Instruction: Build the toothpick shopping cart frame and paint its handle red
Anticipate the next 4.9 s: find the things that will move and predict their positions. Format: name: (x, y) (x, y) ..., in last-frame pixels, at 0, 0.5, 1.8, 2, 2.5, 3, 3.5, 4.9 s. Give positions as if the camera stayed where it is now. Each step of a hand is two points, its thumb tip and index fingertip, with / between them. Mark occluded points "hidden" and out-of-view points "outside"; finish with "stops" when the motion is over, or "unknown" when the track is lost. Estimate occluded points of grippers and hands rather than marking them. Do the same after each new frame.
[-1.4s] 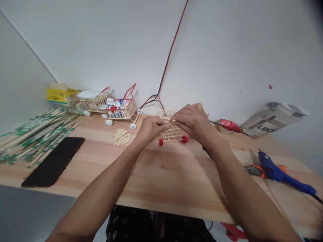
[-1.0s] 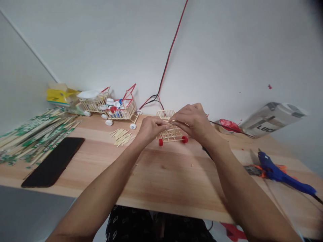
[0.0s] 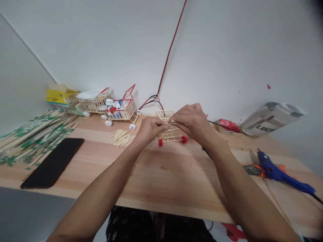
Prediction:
left hand: (168, 128)/(168, 130) (168, 128)/(168, 129) (168, 128)/(168, 129) (167, 128)/(168, 130) (167, 128)/(168, 129) (168, 128)/(168, 129) (168, 127)/(168, 129) (171, 124)/(171, 115)

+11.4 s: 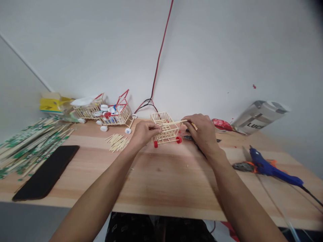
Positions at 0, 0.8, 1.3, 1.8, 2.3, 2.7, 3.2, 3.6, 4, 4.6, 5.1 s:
right hand: (185, 122)/(182, 122) (184, 122)/(182, 122) (185, 122)/(181, 122) (185, 122)/(181, 122) (185, 122)/(182, 122) (184, 122)/(182, 122) (184, 121)/(182, 122) (184, 121)/(182, 121) (188, 122)/(186, 118) (185, 122)/(183, 120) (181, 133)/(176, 131)

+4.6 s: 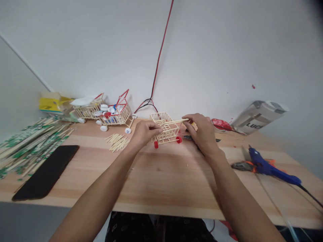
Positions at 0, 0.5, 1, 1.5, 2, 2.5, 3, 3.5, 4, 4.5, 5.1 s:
toothpick shopping cart with red wheels: (166, 129) (166, 129) (165, 129) (170, 128) (180, 133) (181, 137) (169, 147) (166, 144) (165, 143) (167, 144) (172, 147)
left hand: (162, 131)/(162, 132) (166, 131)/(164, 132) (163, 131)/(163, 130) (153, 142)/(158, 142) (163, 148)/(169, 143) (153, 143)/(152, 145) (137, 137)/(139, 138) (137, 136)/(140, 135) (138, 135)/(139, 133) (147, 136)/(151, 130) (156, 162)/(163, 154)
right hand: (185, 122)/(183, 119) (181, 133)/(177, 131) (172, 133)/(168, 131) (184, 131)/(180, 128) (199, 137)/(194, 136) (204, 142)/(197, 142) (191, 149)/(184, 147) (186, 141)/(178, 140) (193, 137)/(189, 137) (186, 149)/(186, 146) (183, 132)/(178, 131)

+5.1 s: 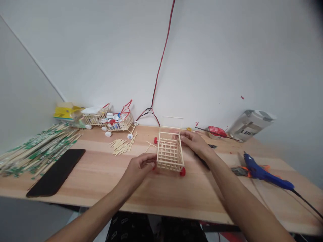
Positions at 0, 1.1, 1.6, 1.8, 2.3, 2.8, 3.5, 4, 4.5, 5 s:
toothpick shopping cart with red wheels: (170, 151) (169, 152) (170, 152) (170, 152) (170, 152) (170, 153) (170, 153) (171, 155) stops
left hand: (155, 164)/(161, 157) (165, 117)/(165, 117) (163, 117)/(163, 117) (163, 118)/(164, 116) (159, 130)/(160, 128) (162, 130)/(162, 129) (162, 130)/(162, 129) (164, 131)/(165, 129) (164, 130)/(166, 131) (163, 131)/(166, 132)
right hand: (180, 137)/(175, 137) (178, 135)/(175, 133) (179, 133)/(177, 129) (185, 121)/(182, 117) (181, 117)/(177, 117) (175, 118)/(172, 118) (174, 116)/(172, 114) (166, 123)/(167, 127) stops

